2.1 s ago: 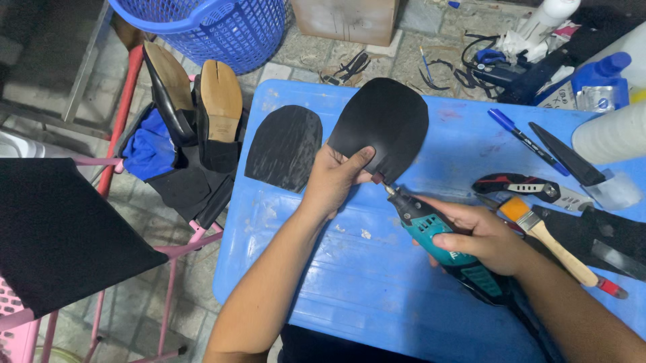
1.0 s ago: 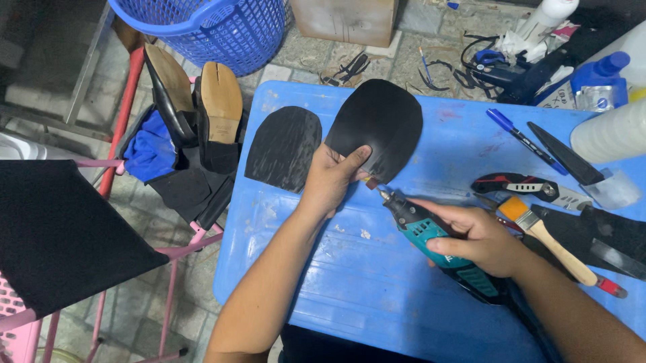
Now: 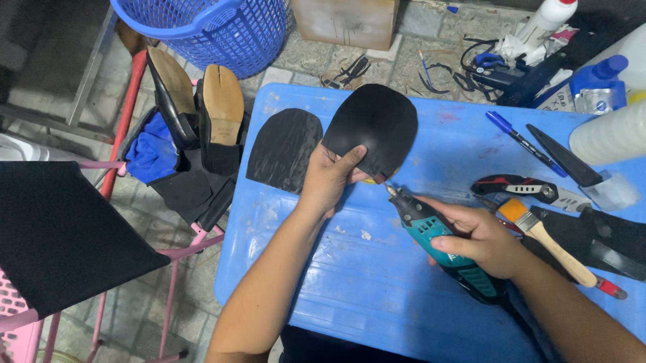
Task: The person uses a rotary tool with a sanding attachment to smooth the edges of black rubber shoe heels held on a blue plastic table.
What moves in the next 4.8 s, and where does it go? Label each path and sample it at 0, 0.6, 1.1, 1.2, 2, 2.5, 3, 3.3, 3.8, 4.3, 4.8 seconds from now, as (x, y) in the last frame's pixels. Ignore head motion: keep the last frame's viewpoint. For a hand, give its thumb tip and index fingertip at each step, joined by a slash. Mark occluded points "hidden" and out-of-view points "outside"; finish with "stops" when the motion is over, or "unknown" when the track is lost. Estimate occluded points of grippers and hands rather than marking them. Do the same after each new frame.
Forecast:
black rubber sole piece: (372, 130) (376, 141) (374, 167) (375, 167) (366, 186) (364, 195) (366, 191) (359, 175) (360, 180) (355, 186) (354, 186)
teal and black rotary tool: (443, 243) (462, 234) (468, 233) (467, 233) (475, 237) (470, 237) (463, 251) (469, 234) (465, 229) (456, 229) (455, 228)
left hand: (362, 147)/(361, 135) (357, 156)/(359, 147) (337, 177)/(303, 182) (351, 158)/(317, 152) (359, 166)/(369, 144) (363, 170)/(374, 152) (363, 165)/(373, 148) (361, 154)/(362, 122) (363, 160)/(358, 120) (355, 164)/(355, 136) (356, 163)/(355, 136)
right hand: (434, 242)/(414, 200) (467, 229)/(438, 183) (472, 222)/(442, 181) (469, 222)/(444, 181) (471, 240)/(447, 192) (457, 240)/(440, 194) (451, 253)/(427, 206) (464, 230)/(448, 187) (459, 229)/(448, 191) (444, 226)/(433, 185) (440, 225)/(430, 186)

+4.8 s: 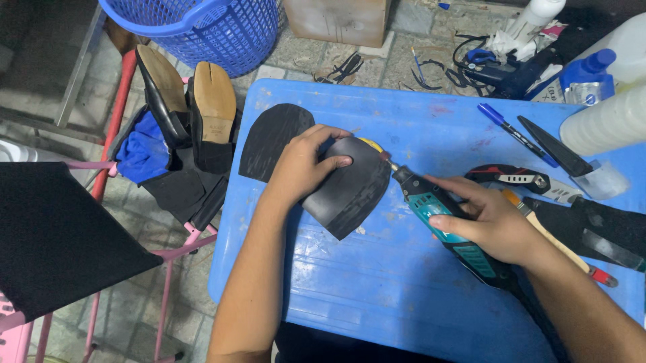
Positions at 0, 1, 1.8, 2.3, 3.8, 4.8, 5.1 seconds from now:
teal and black rotary tool: (448, 224) (449, 238) (446, 239) (445, 239) (442, 249) (455, 230) (450, 237)
left hand: (349, 162)/(347, 135) (358, 150)/(349, 133) (357, 148)/(349, 133) (357, 148)/(349, 133) (358, 148)/(350, 133) (357, 154)/(351, 137) (356, 155)/(351, 137)
right hand: (433, 221)/(423, 183) (434, 236)/(421, 198) (432, 237)/(414, 200) (432, 236)/(412, 200) (429, 249)/(409, 208) (440, 225)/(425, 186) (436, 234)/(417, 197)

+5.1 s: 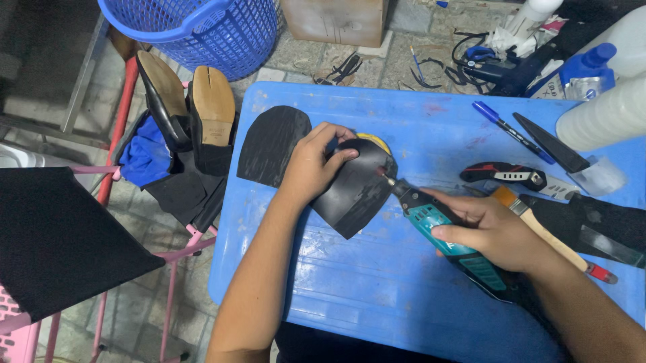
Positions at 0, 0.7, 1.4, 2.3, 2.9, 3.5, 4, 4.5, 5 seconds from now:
black rubber sole piece: (354, 186) (355, 186) (357, 185) (357, 141) (384, 149) stops
left hand: (355, 155)/(350, 137) (356, 153)/(350, 137) (357, 153)/(351, 137) (347, 148)/(332, 121) (366, 141)/(360, 120) (370, 143)/(356, 129) stops
right hand: (436, 233)/(417, 196) (427, 241)/(406, 200) (428, 244)/(408, 204) (446, 227)/(424, 182) (447, 224)/(431, 185) (447, 227)/(427, 192) (445, 225)/(427, 188) (431, 237)/(412, 202) (429, 236)/(410, 201)

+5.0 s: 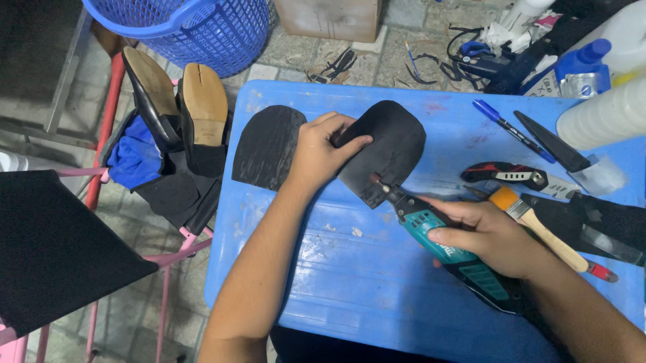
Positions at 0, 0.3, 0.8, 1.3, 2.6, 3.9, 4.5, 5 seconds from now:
teal and black rotary tool: (446, 244) (460, 229) (457, 231) (443, 249) (454, 237) (454, 234) (437, 249) (446, 248)
right hand: (431, 235)/(411, 200) (445, 219)/(425, 185) (444, 223)/(425, 189) (427, 238)/(404, 205) (441, 229)/(422, 194) (441, 226)/(424, 191) (424, 244)/(401, 208) (429, 237)/(407, 202)

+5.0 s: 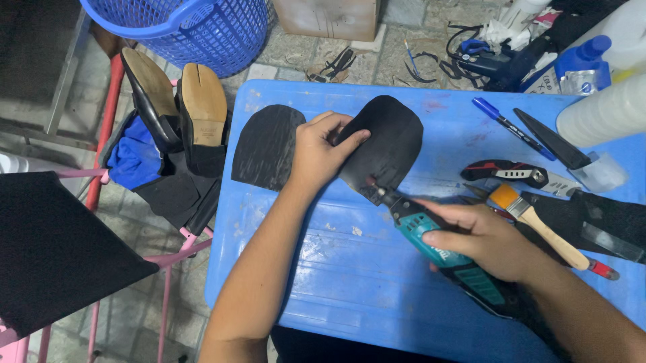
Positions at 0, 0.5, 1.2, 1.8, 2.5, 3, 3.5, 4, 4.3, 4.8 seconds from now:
black rubber sole piece: (381, 147) (370, 130) (404, 135) (366, 164) (364, 159) (361, 160) (361, 160) (361, 159) (357, 163) (358, 174)
teal and black rotary tool: (444, 248) (476, 236) (520, 199) (487, 209) (477, 213) (476, 221) (474, 223) (480, 220) (488, 217) (478, 216)
left hand: (366, 132)/(356, 124) (345, 121)/(345, 114) (361, 158)/(355, 104) (360, 150)/(360, 125) (359, 147)/(355, 124) (359, 149)/(354, 124) (359, 149)/(354, 125) (359, 148)/(354, 125) (350, 164)/(344, 120) (378, 154)/(389, 126)
right hand: (427, 237)/(405, 202) (474, 267)/(436, 203) (534, 213)/(492, 151) (492, 223)/(457, 158) (464, 207)/(451, 163) (457, 226)/(454, 176) (453, 232)/(449, 179) (459, 228)/(455, 177) (474, 224)/(463, 173) (463, 215)/(449, 178)

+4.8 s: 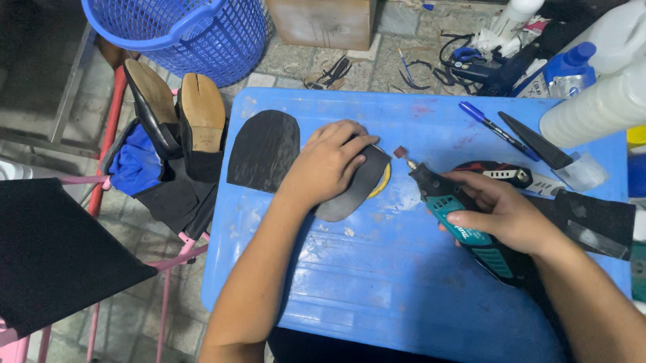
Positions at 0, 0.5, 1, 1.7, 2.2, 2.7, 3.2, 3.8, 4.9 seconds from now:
teal and black rotary tool: (466, 220) (465, 215) (457, 220) (462, 223) (453, 231) (450, 235) (458, 223) (453, 233) (461, 232)
left hand: (368, 160)/(378, 133) (370, 166)/(373, 154) (370, 165)/(371, 154) (370, 165)/(371, 154) (370, 164)/(370, 153) (369, 164)/(370, 153) (370, 165)/(370, 154) (370, 165)/(370, 154) (372, 154)/(371, 148)
right hand: (452, 219)/(438, 183) (442, 232)/(441, 176) (431, 232)/(429, 177) (432, 236)/(431, 180) (424, 242)/(424, 188) (425, 246)/(420, 191) (430, 236)/(429, 181) (424, 245)/(419, 188) (432, 247)/(431, 188)

